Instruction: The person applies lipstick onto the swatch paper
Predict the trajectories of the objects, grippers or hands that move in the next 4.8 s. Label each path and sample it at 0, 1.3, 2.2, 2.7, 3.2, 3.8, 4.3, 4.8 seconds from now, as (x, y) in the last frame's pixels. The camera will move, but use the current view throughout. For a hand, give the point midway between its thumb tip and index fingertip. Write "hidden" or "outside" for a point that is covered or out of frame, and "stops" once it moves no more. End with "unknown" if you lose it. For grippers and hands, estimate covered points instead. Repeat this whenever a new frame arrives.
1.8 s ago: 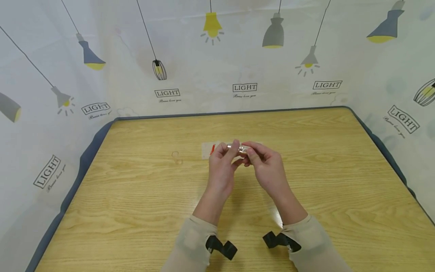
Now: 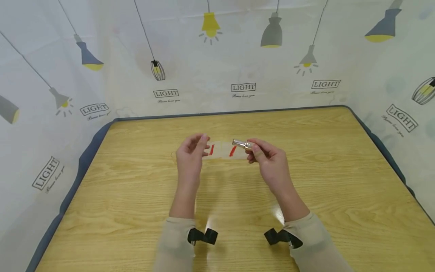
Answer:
clear lipstick cap: (174, 157) (174, 157) (214, 140) (224, 144) (232, 145) (236, 144) (237, 145) (244, 140)
left hand: (208, 136) (178, 153) (209, 140) (219, 143) (224, 144) (227, 143) (229, 144) (237, 136)

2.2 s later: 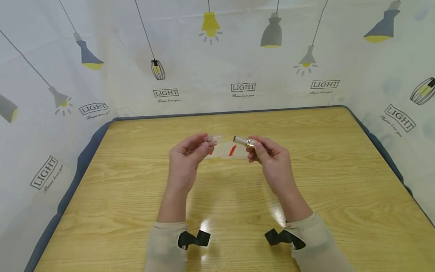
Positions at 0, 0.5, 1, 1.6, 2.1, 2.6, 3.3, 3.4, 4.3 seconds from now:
silver lipstick tube: (245, 141) (244, 144) (243, 145) (242, 145) (243, 146) (249, 142) (276, 137) (277, 139) (278, 145)
clear lipstick cap: (214, 140) (224, 143) (233, 144) (236, 144) (237, 145) (244, 139) (277, 132) (278, 133) (280, 140)
left hand: (209, 140) (219, 142) (225, 144) (227, 143) (229, 143) (237, 136) (274, 127) (276, 129) (278, 138)
right hand: (250, 141) (249, 143) (247, 143) (247, 142) (248, 143) (254, 141) (270, 142) (272, 144) (273, 150)

